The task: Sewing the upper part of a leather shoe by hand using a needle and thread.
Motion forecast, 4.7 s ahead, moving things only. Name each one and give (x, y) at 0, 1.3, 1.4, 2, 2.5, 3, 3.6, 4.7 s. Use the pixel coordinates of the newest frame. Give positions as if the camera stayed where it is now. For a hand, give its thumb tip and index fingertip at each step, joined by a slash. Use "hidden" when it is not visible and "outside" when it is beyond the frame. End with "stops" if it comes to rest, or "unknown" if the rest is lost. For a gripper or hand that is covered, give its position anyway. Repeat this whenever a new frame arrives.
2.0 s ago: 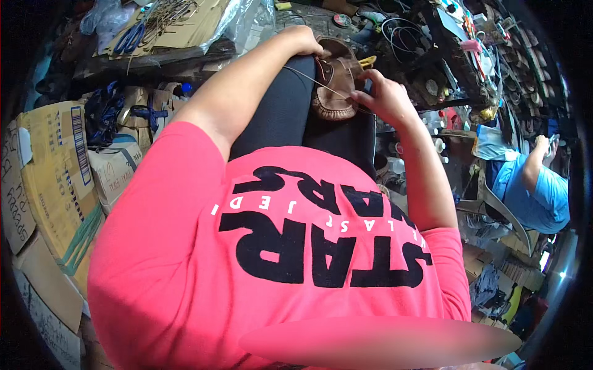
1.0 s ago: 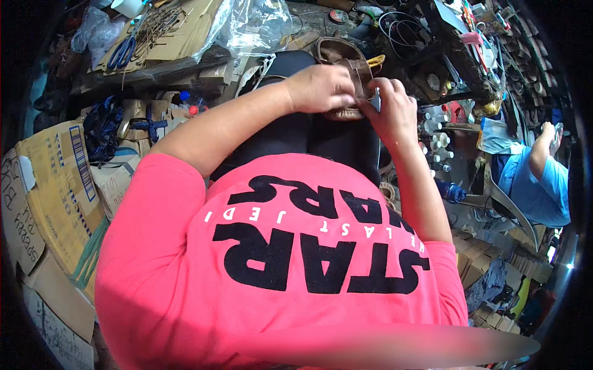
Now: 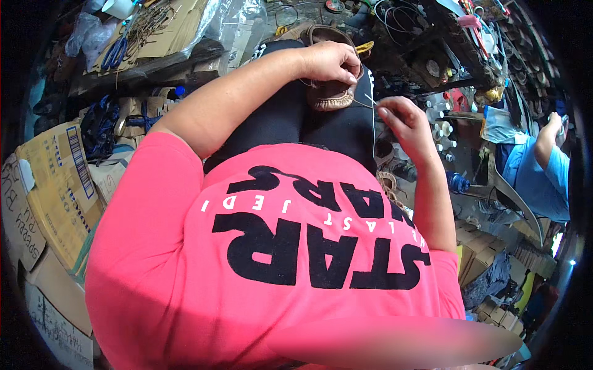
tan sewing thread: (359, 103) (357, 99) (357, 98) (350, 88) (344, 71) (347, 73) stops
metal sewing needle: (371, 99) (356, 92) (355, 90) (352, 86) (323, 80) (339, 87) (343, 90) (357, 94)
left hand: (352, 83)/(352, 78) (341, 89)/(353, 87) (341, 88)/(353, 86) (339, 80)/(353, 79) (308, 82)/(314, 79) (319, 84)/(333, 82) (325, 86)/(335, 85) (323, 86)/(325, 83)
right hand: (381, 111)/(382, 112) (366, 102)/(360, 94) (363, 101)/(357, 92) (358, 95)/(355, 88) (366, 111)/(353, 93) (368, 96)/(355, 90) (364, 103)/(353, 91) (364, 99)/(365, 98)

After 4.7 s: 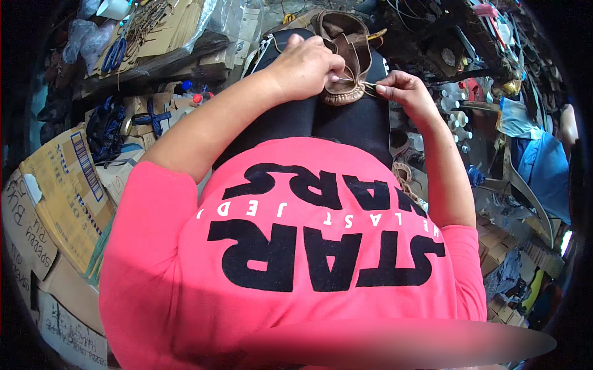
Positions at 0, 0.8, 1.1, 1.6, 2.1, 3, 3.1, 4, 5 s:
tan sewing thread: (354, 65) (371, 99) (360, 90) (350, 50) (345, 76) (373, 94) (373, 95) (368, 92) (331, 61)
metal sewing needle: (369, 84) (370, 81) (370, 79) (374, 69) (459, 148) (361, 80) (362, 80) (387, 81) hidden
left hand: (333, 77)/(335, 74) (343, 79)/(344, 78) (315, 76)/(323, 78) (362, 105)/(352, 112) (112, 65)/(107, 62) (350, 79)/(358, 77) (349, 80)/(359, 77) (317, 91)/(322, 78) (215, 17)/(216, 4)
right hand: (377, 90)/(378, 88) (373, 85)/(372, 81) (387, 92)/(383, 88) (410, 65)/(395, 72) (460, 158)/(458, 150) (377, 92)/(368, 82) (377, 93)/(367, 83) (406, 89)/(397, 91) (450, 110)/(458, 95)

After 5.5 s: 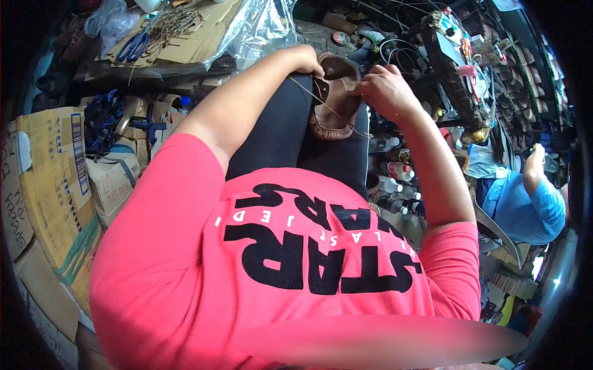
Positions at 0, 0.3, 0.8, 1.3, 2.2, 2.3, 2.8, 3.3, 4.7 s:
tan sewing thread: (324, 104) (317, 117) (333, 123) (349, 131) (358, 140) (357, 139) (358, 140) (357, 139) (340, 115)
metal sewing needle: hidden hidden hidden hidden (358, 131) (357, 130) (354, 125) (352, 126) (337, 123)
left hand: (323, 78)/(307, 68) (314, 65)/(307, 64) (350, 119)/(356, 106) (349, 122)/(349, 111) (348, 120)/(355, 119) (349, 120)/(356, 120) (343, 122)/(354, 121) (340, 123)/(354, 118) (320, 118)/(331, 118)
right hand: (366, 97)/(359, 95) (348, 125)/(355, 117) (347, 121)/(360, 116) (350, 138)/(356, 138) (371, 143)/(365, 133) (372, 143)/(366, 134) (368, 136)/(360, 128) (365, 135)/(358, 127) (365, 130)/(354, 126)

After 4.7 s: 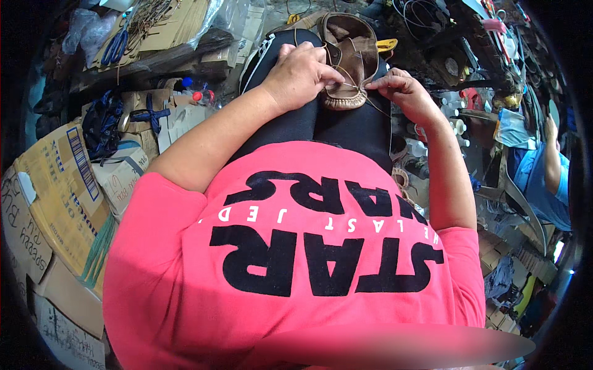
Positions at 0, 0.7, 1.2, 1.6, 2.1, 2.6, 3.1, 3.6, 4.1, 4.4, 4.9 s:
tan sewing thread: (352, 76) (356, 67) (359, 74) (371, 103) (373, 101) (371, 102) (352, 79) (352, 83) (377, 95) (379, 96) (373, 109)
metal sewing needle: (349, 85) (355, 86) (363, 87) (358, 88) (382, 99) (404, 80) (428, 60) (398, 71) (370, 82) (366, 86) (360, 89)
left hand: (330, 82)/(342, 81) (334, 82)/(343, 81) (340, 88)/(344, 80) (351, 90)/(349, 85) (343, 84)/(346, 83) (340, 85)/(343, 84) (332, 54)/(327, 54) (122, 52)/(117, 50) (356, 83)/(357, 70) (358, 86)/(356, 79) (348, 89)/(359, 87)
right hand: (383, 91)/(370, 87) (379, 95)/(365, 85) (372, 95)/(365, 83) (361, 89)/(363, 88) (392, 110)/(394, 106) (378, 92)/(371, 86) (446, 60)/(435, 57) (463, 149)/(463, 145) (387, 84)/(382, 79) (373, 91)/(369, 84) (382, 100)/(368, 94)

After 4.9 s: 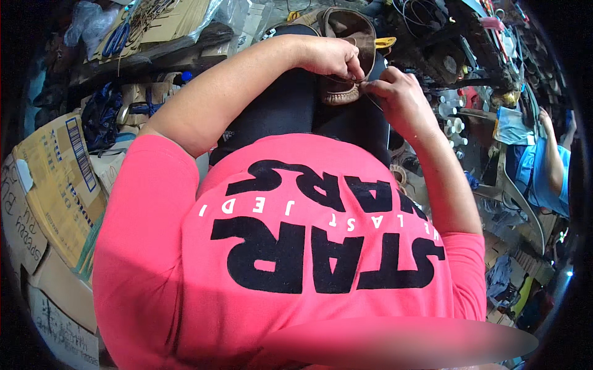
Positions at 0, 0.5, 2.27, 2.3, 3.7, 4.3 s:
brown leather shoe upper: (346, 57) (344, 57) (351, 61) (357, 63) (334, 56) (358, 53)
tan sewing thread: (372, 102) (342, 76) (372, 115) stops
left hand: (347, 83)/(358, 82) (347, 75)/(357, 70) (331, 110)/(329, 97) (334, 109)/(330, 96) (314, 24)/(302, 26) (321, 31)/(310, 25)
right hand: (381, 94)/(367, 87) (369, 86)/(361, 79) (386, 69)/(383, 69) (389, 74)/(387, 74) (346, 95)/(354, 78) (374, 91)/(378, 93)

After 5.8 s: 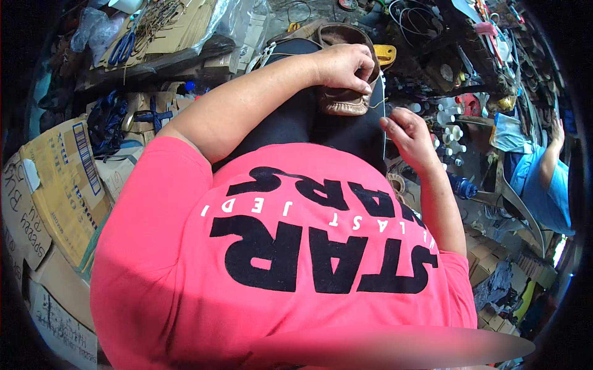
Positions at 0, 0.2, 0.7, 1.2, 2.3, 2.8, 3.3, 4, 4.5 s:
tan sewing thread: (375, 105) (372, 102) (367, 102) (364, 102) (340, 77) (311, 68) (320, 72) (353, 79) (355, 81)
metal sewing needle: (384, 108) (387, 104) (372, 104) (364, 98) hidden hidden hidden (348, 93) hidden
left hand: (366, 91)/(358, 80) (362, 90)/(362, 84) (356, 90)/(365, 91) (356, 91)/(364, 91) outside unknown
right hand: (383, 123)/(399, 131) (396, 117)/(396, 120) (389, 114)/(381, 103) (380, 105)/(373, 97) (372, 108)/(364, 96) (372, 114)/(361, 97) (370, 115)/(359, 99) (375, 103)/(360, 94) (372, 104)/(359, 93)

